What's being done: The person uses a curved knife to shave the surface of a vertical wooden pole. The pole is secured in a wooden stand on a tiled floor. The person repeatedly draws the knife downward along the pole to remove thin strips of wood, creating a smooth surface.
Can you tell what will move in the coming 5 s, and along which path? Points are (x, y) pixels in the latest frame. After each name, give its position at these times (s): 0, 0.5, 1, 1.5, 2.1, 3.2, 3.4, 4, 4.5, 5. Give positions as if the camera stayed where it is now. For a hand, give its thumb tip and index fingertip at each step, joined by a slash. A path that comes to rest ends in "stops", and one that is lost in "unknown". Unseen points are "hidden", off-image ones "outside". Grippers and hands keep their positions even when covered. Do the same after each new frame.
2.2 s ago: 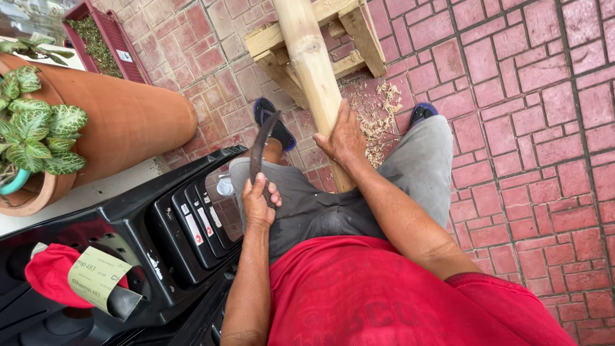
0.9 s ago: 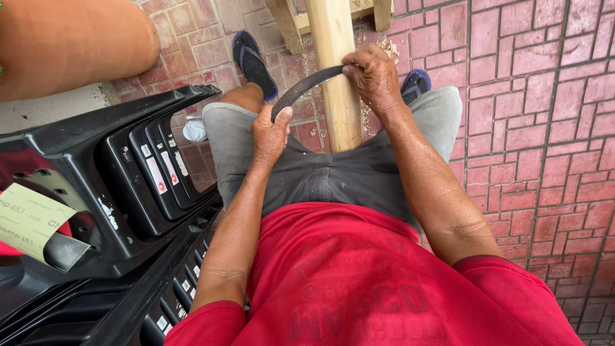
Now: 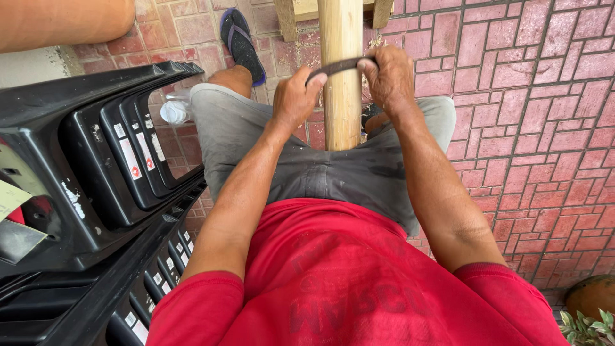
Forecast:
curved dark knife: (336, 66) (335, 81) (338, 93) (340, 82) (345, 48) (345, 60) (346, 100) (345, 50) (344, 40) (349, 108)
left hand: (325, 69)/(314, 75) (322, 89)/(312, 92) (326, 92)/(316, 97) (327, 88)/(319, 86) (330, 61)/(320, 63) (334, 72)/(322, 73) (336, 101)/(324, 101) (336, 72)/(324, 74) (335, 61)/(322, 63) (335, 115)/(323, 117)
right hand: (360, 59)/(371, 58) (360, 77)/(369, 69) (358, 79)/(367, 71) (362, 75)/(372, 70) (366, 50)/(377, 47) (367, 66)/(380, 55) (366, 95)/(378, 83) (366, 68)/(378, 54) (365, 57)/(379, 48) (366, 108)/(379, 97)

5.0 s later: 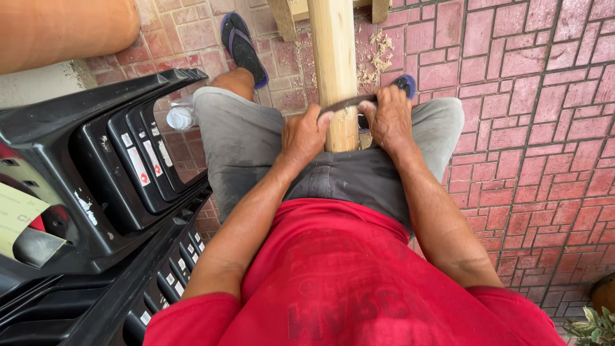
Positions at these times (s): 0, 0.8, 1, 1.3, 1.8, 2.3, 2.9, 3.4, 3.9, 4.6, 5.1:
curved dark knife: (343, 104) (340, 99) (334, 41) (336, 103) (334, 94) (333, 73) (335, 96) (335, 67) (335, 76) (338, 93) (338, 68)
left hand: (328, 112)/(317, 115) (329, 104)/(318, 108) (323, 64)/(314, 71) (325, 105)/(316, 108) (321, 105)/(312, 108) (319, 84)/(310, 87) (323, 105)/(315, 106) (323, 76)/(312, 80) (324, 94)/(313, 96) (325, 113)/(314, 113) (324, 82)/(312, 85)
right hand: (360, 103)/(373, 91) (361, 99)/(373, 88) (358, 55)/(372, 46) (359, 101)/(371, 89) (356, 99)/(369, 90) (355, 74)/(368, 61) (357, 97)/(370, 84) (355, 67)/(368, 54) (355, 86)/(367, 70) (359, 104)/(370, 92) (358, 77)/(371, 63)

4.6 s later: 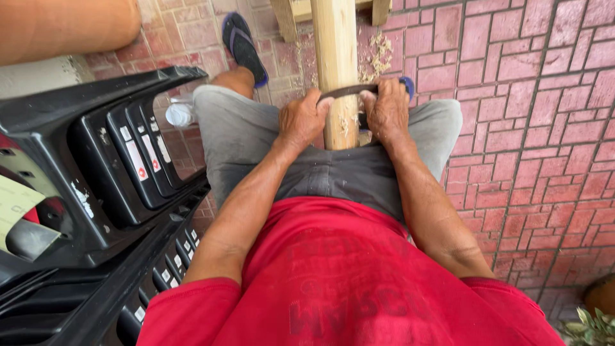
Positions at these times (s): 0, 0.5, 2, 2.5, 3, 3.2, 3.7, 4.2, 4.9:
curved dark knife: (343, 91) (344, 66) (342, 86) (342, 87) (342, 99) (342, 99) (343, 38) (343, 78) (344, 83)
left hand: (330, 110)/(319, 110) (330, 79)/(318, 82) (328, 100)/(319, 99) (330, 98)/(320, 99) (330, 99)/(321, 99) (331, 110)/(321, 109) (328, 52)/(319, 55) (329, 84)/(320, 86) (332, 94)/(321, 96)
right hand: (363, 104)/(374, 92) (363, 76)/(376, 63) (362, 96)/(374, 83) (364, 93)/(375, 80) (364, 98)/(375, 84) (364, 106)/(375, 92) (366, 47)/(379, 34) (365, 77)/(377, 64) (363, 87)/(375, 71)

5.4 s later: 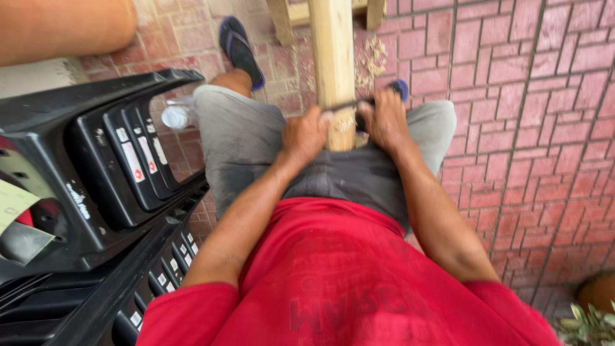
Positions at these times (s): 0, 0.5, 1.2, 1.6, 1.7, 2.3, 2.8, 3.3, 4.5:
curved dark knife: (343, 106) (339, 108) outside outside outside outside (262, 6) (268, 30) (282, 41)
pale wooden pole: (334, 62) (334, 62) (334, 62) (334, 62) (334, 62) (353, 29) (354, 16) outside outside
left hand: (329, 111)/(319, 113) (327, 117)/(316, 118) (313, 2)/(303, 8) outside/(276, 14) (264, 7)/(270, 25) (262, 22)/(269, 34) (263, 37)/(269, 47) (271, 69)/(276, 76) (279, 78)/(286, 88)
right hand: (360, 105)/(370, 94) (360, 114)/(374, 101) outside outside (313, 36)/outside (310, 40)/(328, 12) (324, 76)/(333, 62) (357, 111)/(362, 100) (358, 56)/(363, 44)

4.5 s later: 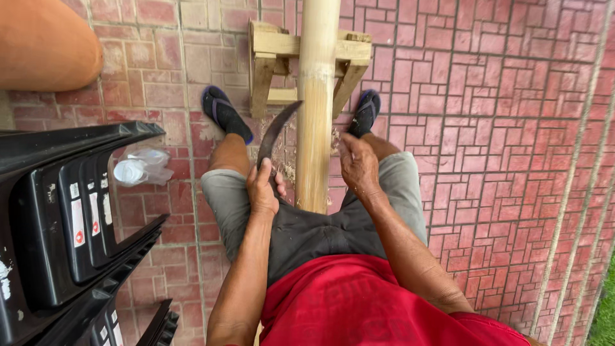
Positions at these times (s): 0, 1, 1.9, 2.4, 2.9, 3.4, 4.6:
curved dark knife: (273, 131) (311, 66) (312, 93) (314, 79) (317, 111) (319, 161) (324, 54)
left hand: (267, 162)/(271, 170) (302, 71)/(290, 81) (305, 81)/(291, 88) (303, 88)/(289, 95) (309, 116)/(294, 120) (311, 166)/(298, 169) (315, 62)/(301, 71)
right hand: (340, 154)/(344, 144) (331, 70)/(340, 74) (329, 82)/(343, 86) (330, 87)/(344, 91) (335, 114)/(349, 117) (338, 162)/(348, 162) (339, 64)/(348, 65)

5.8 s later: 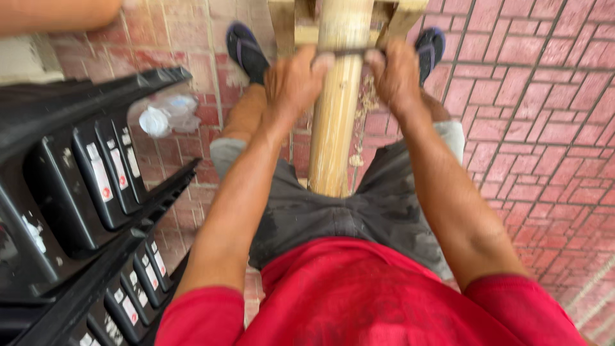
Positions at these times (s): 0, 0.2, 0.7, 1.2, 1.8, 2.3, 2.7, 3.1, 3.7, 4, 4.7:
curved dark knife: (344, 52) (344, 48) (342, 58) (340, 79) (334, 88) (333, 62) (337, 50) (335, 60) (334, 106) (332, 164) (350, 51)
left hand: (331, 56)/(312, 60) (327, 57)/(311, 62) (328, 67)/(309, 73) (323, 88)/(308, 90) (321, 87)/(306, 90) (322, 52)/(310, 49) (321, 53)/(305, 56) (318, 70)/(305, 72) (320, 116)/(305, 119) (319, 171)/(306, 169) (337, 62)/(321, 62)
right hand: (363, 53)/(379, 51) (365, 52)/(380, 50) (365, 64)/(379, 63) (360, 84)/(371, 77) (358, 84)/(372, 78) (360, 48)/(377, 49) (359, 51)/(373, 47) (357, 65)/(376, 65) (358, 109)/(372, 105) (354, 162)/(366, 157) (376, 57)/(389, 54)

